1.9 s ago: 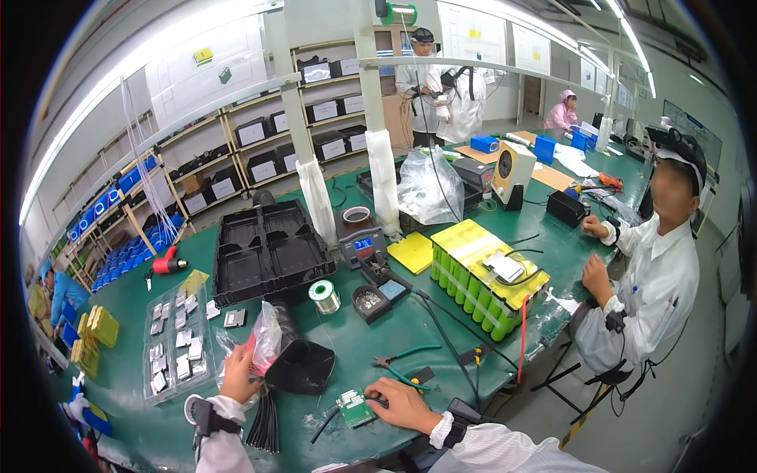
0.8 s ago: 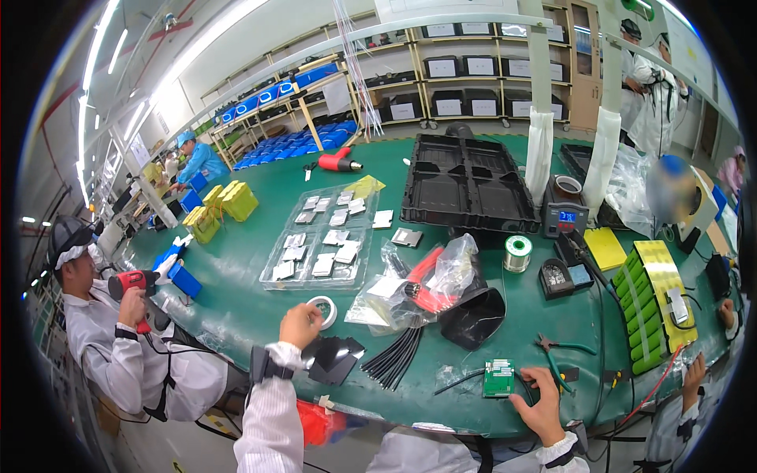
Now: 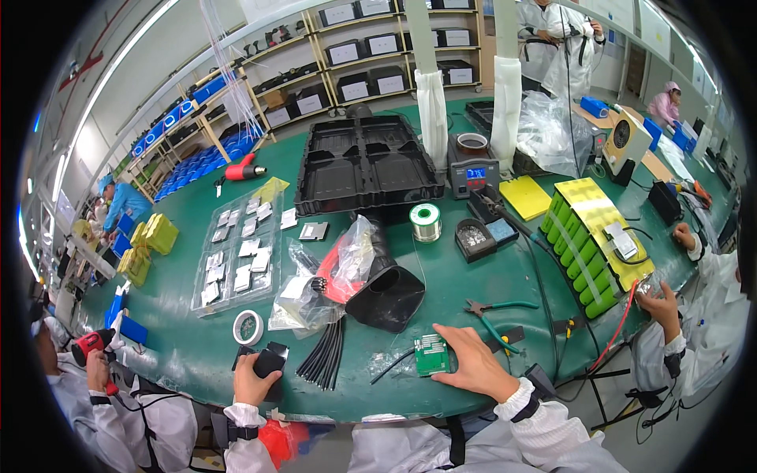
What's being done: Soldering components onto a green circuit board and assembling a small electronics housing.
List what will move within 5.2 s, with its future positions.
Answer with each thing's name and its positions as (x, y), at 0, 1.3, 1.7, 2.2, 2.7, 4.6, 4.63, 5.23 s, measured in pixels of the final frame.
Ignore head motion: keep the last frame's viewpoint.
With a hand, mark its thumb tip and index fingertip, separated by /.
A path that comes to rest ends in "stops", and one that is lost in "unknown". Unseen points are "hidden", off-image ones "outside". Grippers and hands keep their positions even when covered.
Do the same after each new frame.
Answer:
green circuit board with black leads: (432, 355) (460, 380) (455, 384) (449, 388) (443, 392) (445, 375) (446, 374) (462, 351)
dark gray insulating sheet: (271, 362) hidden hidden hidden (284, 380) (286, 369) (286, 369) (432, 377)
left hand: (277, 376)/(258, 358) (334, 372)/(326, 347) (423, 319)/(426, 313) (458, 264)/(440, 255) (492, 324)/(478, 288) (292, 380)/(274, 355) (293, 383)/(274, 356) (429, 397)/(427, 369)
right hand: (437, 377)/(439, 327) (424, 399)/(442, 356) (418, 404)/(435, 361) (421, 403)/(437, 359) (433, 394)/(449, 352) (440, 388)/(445, 346) (440, 387)/(446, 345) (473, 378)/(477, 345)

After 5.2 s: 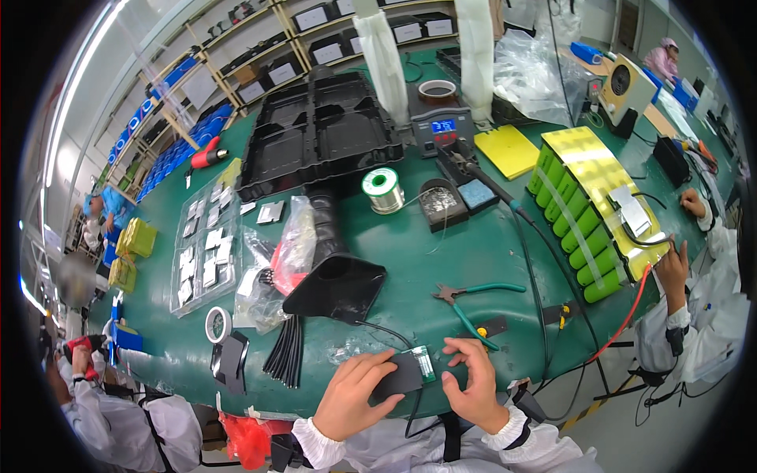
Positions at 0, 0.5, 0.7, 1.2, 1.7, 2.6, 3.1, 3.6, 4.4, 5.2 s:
green circuit board with black leads: (419, 364) (419, 364) (409, 371) (420, 368) (413, 373) (406, 376) (406, 376) (404, 373) hidden (411, 366)
dark gray insulating sheet: (399, 375) (324, 360) (375, 377) (375, 375) (236, 379) stops
clear plastic bag with white label: (254, 294) (254, 294) (254, 294) (254, 294) (254, 294) (254, 294) (261, 295) (277, 291) hidden hidden
left hand: (397, 397)/(391, 368) (341, 382)/(324, 352) (379, 396)/(366, 364) (378, 393)/(362, 360) (246, 385)/(222, 366) (306, 335)/(292, 333) (264, 330)/(257, 326) (231, 265)/(222, 252) (263, 319)/(249, 266) (282, 326)/(280, 307)
right hand: (447, 375)/(450, 339) (446, 373)/(443, 342) (447, 372)/(443, 342) (447, 368)/(441, 346) (440, 367)/(432, 345) (456, 369)/(451, 337) (426, 310)/(418, 270) (434, 387)/(425, 362) (408, 409)/(402, 365) (649, 299)/(642, 298)

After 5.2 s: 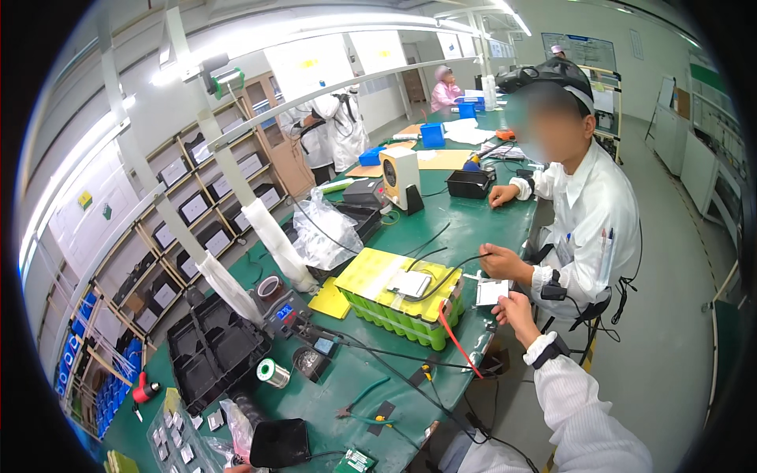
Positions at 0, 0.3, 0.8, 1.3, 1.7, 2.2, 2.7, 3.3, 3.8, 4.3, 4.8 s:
clear plastic bag with white label: hidden outside outside outside outside outside outside (237, 468) outside outside outside
circuit module with silver plate: (492, 292) (480, 293) (470, 299) (470, 299) (470, 299) (470, 299) (470, 299) (470, 299) (470, 299) hidden hidden
left hand: outside/(248, 469) outside outside outside outside outside outside outside (242, 469)/(239, 464) (246, 469)/(245, 467) (229, 463)/(223, 461)
right hand: (501, 297)/(496, 302) (497, 292)/(500, 289) (508, 317)/(506, 309) (382, 456)/(372, 449) (387, 449)/(378, 444) (367, 471)/(353, 463) outside outside outside outside outside

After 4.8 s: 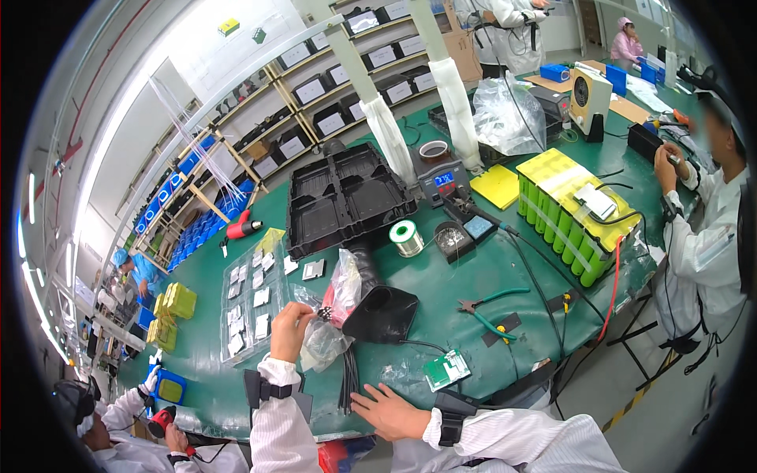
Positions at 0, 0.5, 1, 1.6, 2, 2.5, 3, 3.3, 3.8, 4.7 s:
clear plastic bag with white label: (322, 341) hidden hidden (314, 355) (310, 342) (328, 340) (317, 341) stops
bundle of black wires: (349, 381) hidden hidden (350, 397) (350, 397) (352, 379) (354, 370) (351, 372) (353, 364) hidden
short black wire: hidden hidden hidden hidden hidden hidden hidden hidden (728, 184) (677, 135)
left hand: (314, 318)/(310, 314) (298, 316)/(293, 312) (324, 303)/(312, 293) (320, 324)/(309, 312) (332, 337)/(329, 326) (330, 335)/(329, 319) (334, 377)/(345, 356) (341, 374)/(350, 346) (366, 397)/(362, 375) (373, 398)/(370, 387)
right hand: (377, 427)/(352, 400) (292, 363)/(304, 325) (309, 360)/(323, 314) (319, 332)/(322, 308) (311, 332)/(309, 323) (345, 391)/(358, 384) (332, 401)/(339, 402) (430, 471)/(435, 467) (716, 187)/(705, 199) (674, 146)/(670, 139)

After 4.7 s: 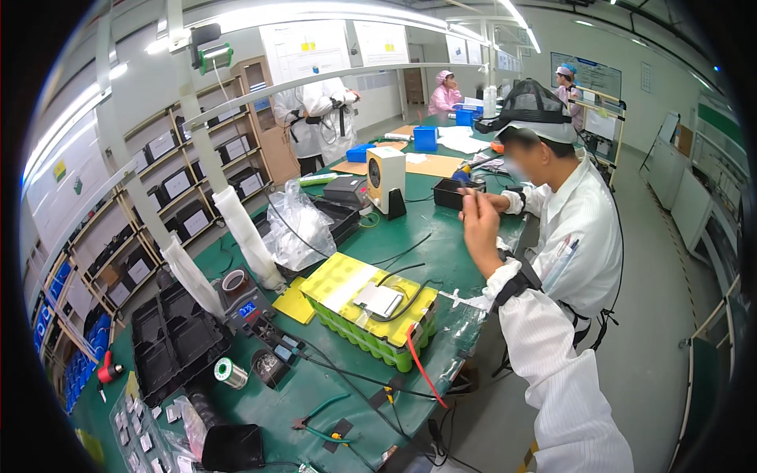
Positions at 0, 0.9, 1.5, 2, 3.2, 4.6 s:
short black wire: (464, 189) (431, 255) stops
right hand: (467, 198)/(463, 192) (454, 261)/(455, 248) (406, 449)/(397, 441) (344, 464)/(335, 454) (356, 463)/(344, 456) outside

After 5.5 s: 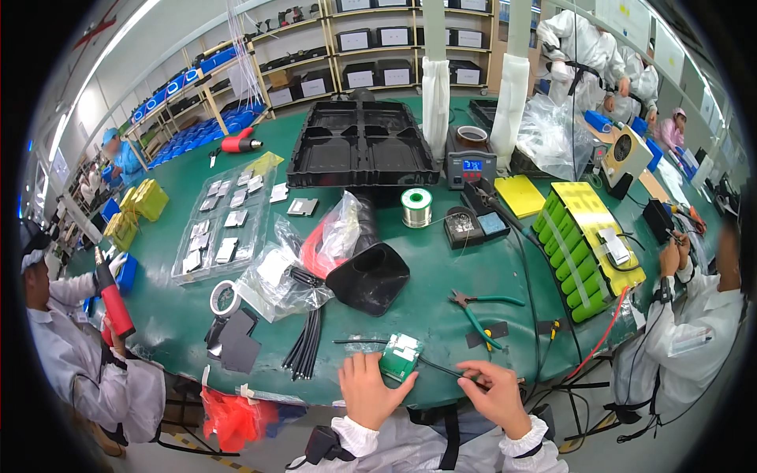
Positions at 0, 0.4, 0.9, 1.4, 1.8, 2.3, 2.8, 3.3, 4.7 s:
green circuit board with black leads: (401, 356) (409, 346) (418, 348) (421, 343) (417, 350) (411, 354) (412, 347) (411, 349) (416, 351)
green-handled cutting pliers: (477, 309) (477, 309) (477, 309) (477, 309) (477, 309) (474, 310) (657, 305) (633, 295) (649, 291)
left hand: (411, 376)/(381, 360) (426, 384)/(415, 351) (417, 377)/(422, 347) (403, 375)/(412, 337) (395, 376)/(394, 331) (404, 379)/(400, 338) (403, 376)/(395, 335) (403, 374)/(393, 335) (310, 389)/(308, 384)
right hand: (461, 384)/(460, 369) (477, 375)/(474, 365) (465, 368)/(465, 361) (464, 368)/(463, 361) (476, 379)/(475, 370) (475, 334)/(495, 293) (643, 315)/(653, 311) (619, 305)/(642, 304) (433, 366)/(434, 356)

